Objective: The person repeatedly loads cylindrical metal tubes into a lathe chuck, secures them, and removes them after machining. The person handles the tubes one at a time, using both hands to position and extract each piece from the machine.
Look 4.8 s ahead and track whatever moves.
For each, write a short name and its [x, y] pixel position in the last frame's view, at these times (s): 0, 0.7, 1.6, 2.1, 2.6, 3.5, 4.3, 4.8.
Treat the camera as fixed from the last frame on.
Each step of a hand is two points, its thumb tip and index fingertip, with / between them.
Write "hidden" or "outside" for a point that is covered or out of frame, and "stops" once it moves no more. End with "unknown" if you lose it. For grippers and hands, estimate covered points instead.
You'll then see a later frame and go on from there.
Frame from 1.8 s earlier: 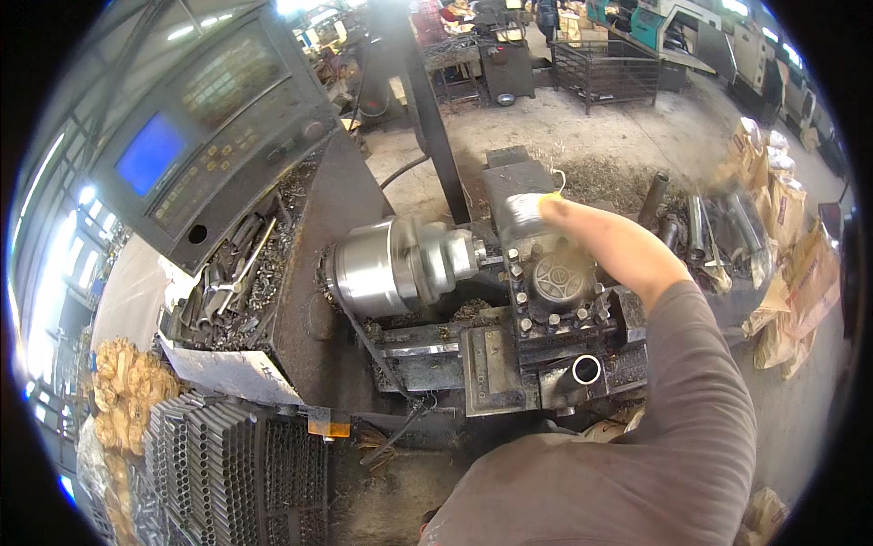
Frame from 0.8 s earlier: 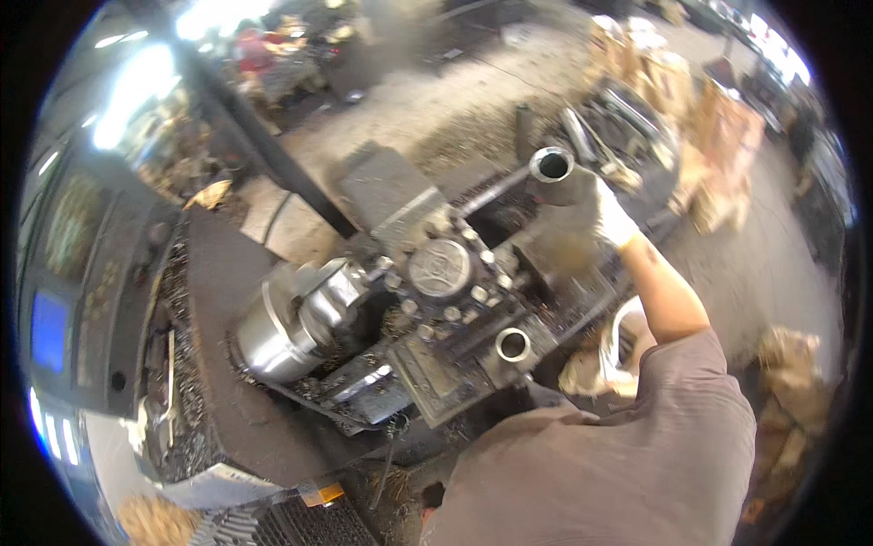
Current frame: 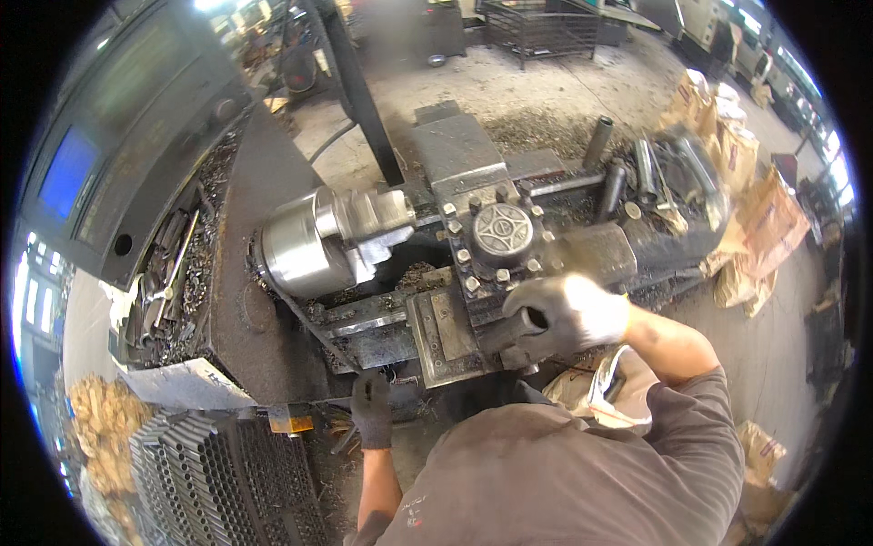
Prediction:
short steel tube: [516, 329] [445, 207] [403, 208] [403, 208] hidden hidden hidden hidden
left hand: [379, 381]/[378, 376] [298, 440]/[303, 429] [240, 257]/[203, 236] [347, 303]/[323, 274] outside outside outside outside
right hand: [524, 333]/[514, 301] [475, 211]/[476, 205] [676, 247]/[679, 244] [582, 380]/[583, 377] [472, 397]/[468, 391] [226, 544]/[228, 542] outside outside

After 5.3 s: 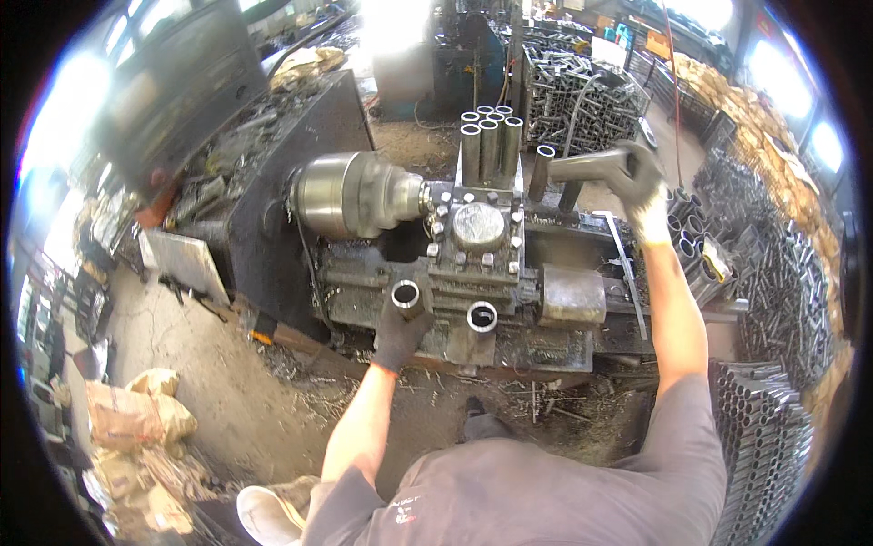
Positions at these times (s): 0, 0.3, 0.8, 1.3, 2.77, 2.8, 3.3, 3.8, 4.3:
short steel tube: [591, 168] [512, 168] [484, 137] stops
short steel tube: [405, 300] [408, 300] [410, 298] [410, 298] [410, 298] [410, 298] [358, 225] [464, 210] [436, 196]
short steel tube: [428, 198] [428, 198] [428, 198] [428, 198] [498, 208] [492, 212] hidden hidden hidden
left hand: [425, 311]/[418, 304] [433, 320]/[423, 295] [258, 354]/[268, 354] [257, 355]/[266, 359] [436, 209]/[429, 187] [436, 214]/[428, 190] [352, 219]/[357, 206] [276, 331]/[289, 331] [251, 360]/[260, 368]
right hand: [606, 164]/[621, 146] [511, 157]/[530, 145] [459, 186]/[477, 177] [475, 162]/[473, 158] [519, 226]/[513, 215] [521, 225]/[516, 212] [417, 228]/[411, 208] [492, 222]/[499, 214] [441, 203]/[424, 184]

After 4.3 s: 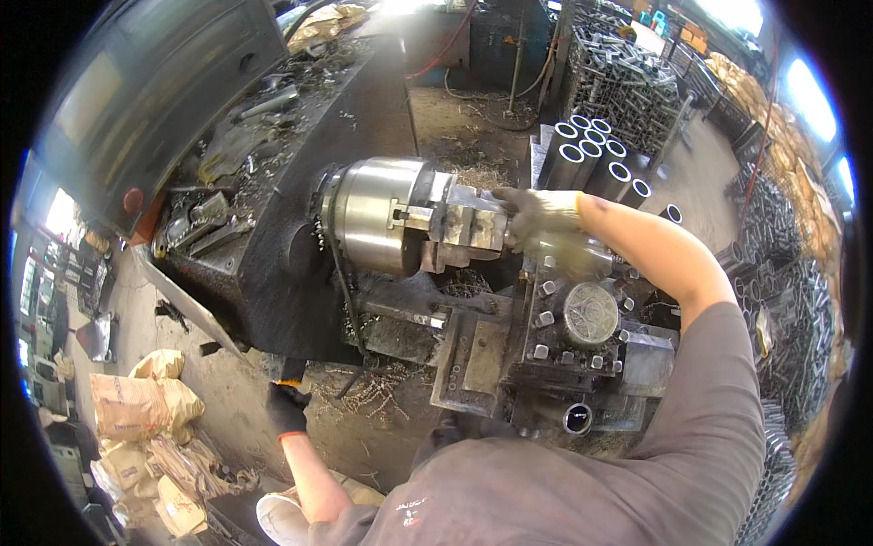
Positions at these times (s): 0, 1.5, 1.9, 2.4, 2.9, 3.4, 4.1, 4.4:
short steel tube: hidden [443, 502] outside outside stops
left hand: [270, 381]/[281, 390] [407, 513]/[397, 509] outside outside outside outside outside outside
right hand: [515, 232]/[492, 199] [438, 511]/[426, 487] outside outside outside outside outside outside

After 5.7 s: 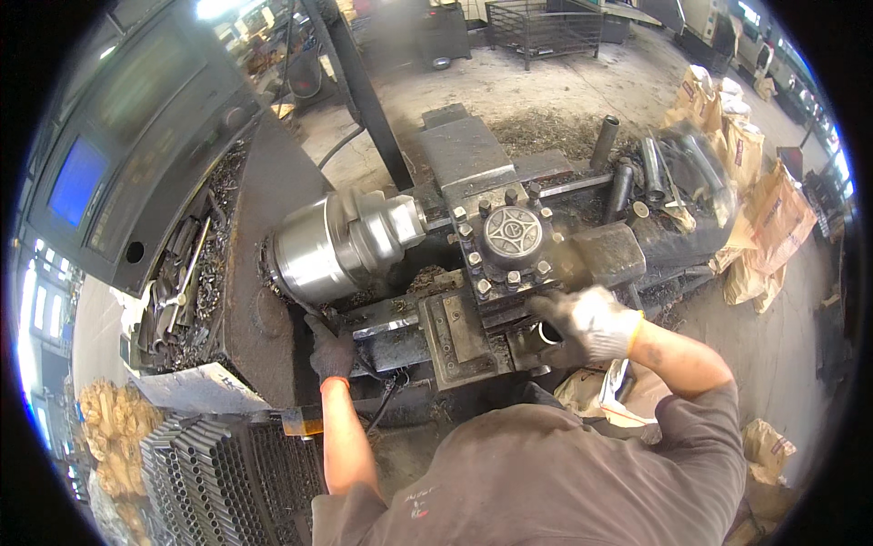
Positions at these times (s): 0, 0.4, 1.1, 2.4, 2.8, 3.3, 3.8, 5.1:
short steel tube: [540, 337] [485, 248] [454, 214] [422, 211] hidden hidden hidden hidden
left hand: [345, 328]/[303, 314] [345, 328]/[303, 317] [304, 450]/[313, 437] [234, 177]/[203, 156] [436, 467]/[432, 466] outside/[580, 543] [532, 542]/[542, 533] [698, 540]/[696, 533]
right hand: [544, 355]/[546, 308] [539, 239]/[515, 207] [480, 217]/[477, 211] [612, 344]/[614, 344] [548, 342]/[549, 341] [458, 412]/[462, 408] [400, 433]/[401, 434] outside

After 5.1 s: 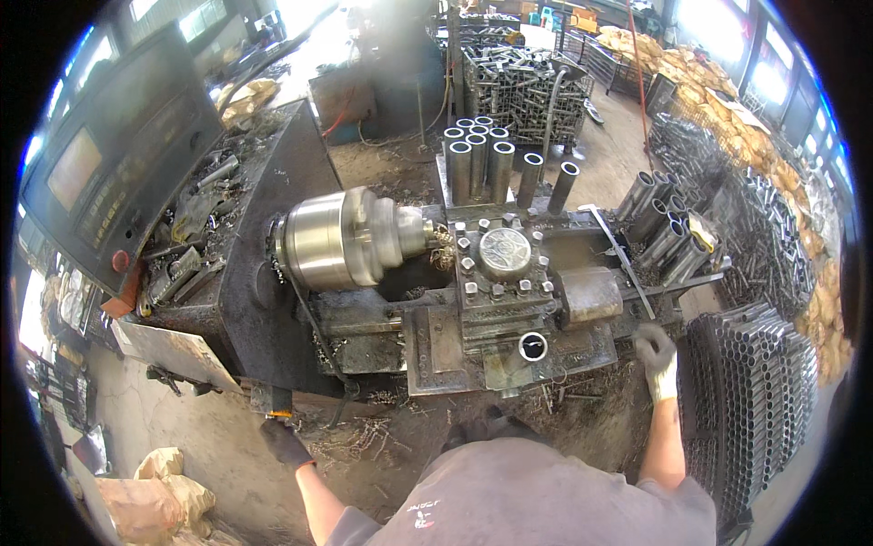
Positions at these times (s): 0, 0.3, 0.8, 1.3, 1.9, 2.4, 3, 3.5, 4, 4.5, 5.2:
short steel tube: [439, 232] [439, 232] [439, 232] [439, 232] [439, 232] [443, 239] [486, 228] [486, 228] [486, 228] [489, 224] [492, 221]
short steel tube: [528, 355] [528, 355] [528, 355] [528, 355] [528, 355] [528, 355] [528, 355] [505, 346] [467, 214] [458, 241] [444, 243]
left hand: [266, 418]/[271, 415] [299, 432]/[308, 434] [409, 496]/[405, 498] [380, 452]/[379, 451] [401, 485]/[398, 482] [387, 448]/[389, 449] [438, 395]/[433, 373] [507, 374]/[489, 343] [399, 348]/[393, 340] [264, 439]/[283, 440] [248, 422]/[240, 427]
right hand: [638, 338]/[638, 330] [485, 233]/[481, 168] [448, 213]/[447, 217] [447, 208]/[436, 194] [419, 195]/[420, 193] [469, 244]/[462, 243] [539, 208]/[545, 200] [521, 345]/[523, 319] [502, 220]/[502, 204] [486, 246]/[480, 233] [520, 228]/[520, 221]

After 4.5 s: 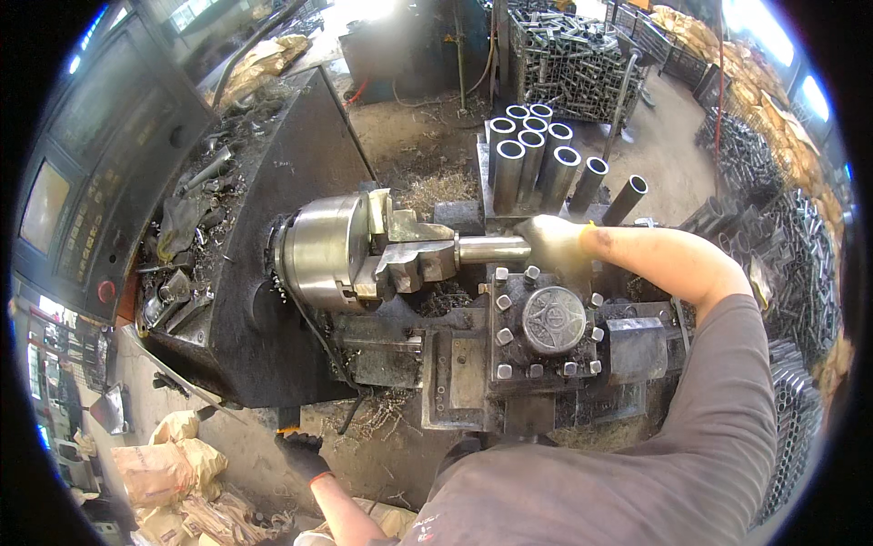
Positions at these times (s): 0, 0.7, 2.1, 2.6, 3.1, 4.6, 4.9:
short steel tube: [534, 243] [537, 230] [461, 518] outside outside stops
left hand: [273, 436]/[293, 437] [255, 433]/[247, 435] outside outside outside outside/[537, 544] outside
right hand: [528, 266]/[523, 247] [568, 241]/[569, 231] [470, 522]/[455, 505] outside outside unknown

